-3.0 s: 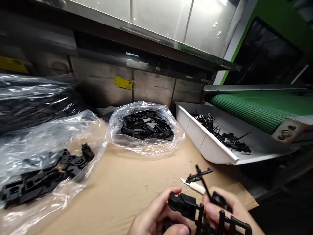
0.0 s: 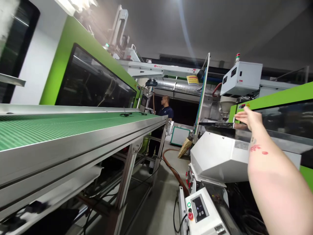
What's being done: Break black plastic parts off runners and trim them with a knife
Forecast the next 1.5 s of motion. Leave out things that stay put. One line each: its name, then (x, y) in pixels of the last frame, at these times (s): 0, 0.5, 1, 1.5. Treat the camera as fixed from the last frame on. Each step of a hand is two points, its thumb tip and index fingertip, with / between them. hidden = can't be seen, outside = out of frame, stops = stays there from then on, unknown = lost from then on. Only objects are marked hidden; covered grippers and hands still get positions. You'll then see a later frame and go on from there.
right hand: (239, 111)/(240, 111) (244, 123)/(243, 121) unknown

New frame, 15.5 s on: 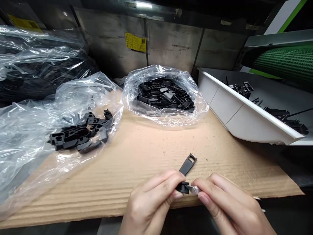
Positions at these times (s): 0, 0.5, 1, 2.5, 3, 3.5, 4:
white craft knife: hidden (223, 191) (215, 187) (227, 200) (243, 194) (219, 191) (229, 195)
long black plastic part: (182, 188) (183, 192) (70, 136) (51, 139) stops
flat black plastic tab with square hole: (188, 164) (188, 164) (188, 164) (178, 180) (176, 183) (178, 187) (186, 185)
left hand: (175, 189)/(190, 184) (186, 195)/(194, 197) (64, 150)/(80, 129) (175, 181)/(182, 184) (177, 181)/(181, 187) (181, 192)/(180, 171) (176, 191)/(181, 179)

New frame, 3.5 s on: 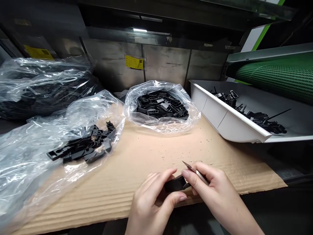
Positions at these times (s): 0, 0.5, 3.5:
white craft knife: (210, 185) (220, 189) (212, 185)
flat black plastic tab with square hole: (176, 185) (183, 183) (180, 181)
left hand: (180, 190)/(177, 171) (175, 190)/(178, 178) (180, 183)/(187, 187)
right hand: (183, 170)/(197, 189) (208, 185)/(199, 175) (201, 185)/(192, 177)

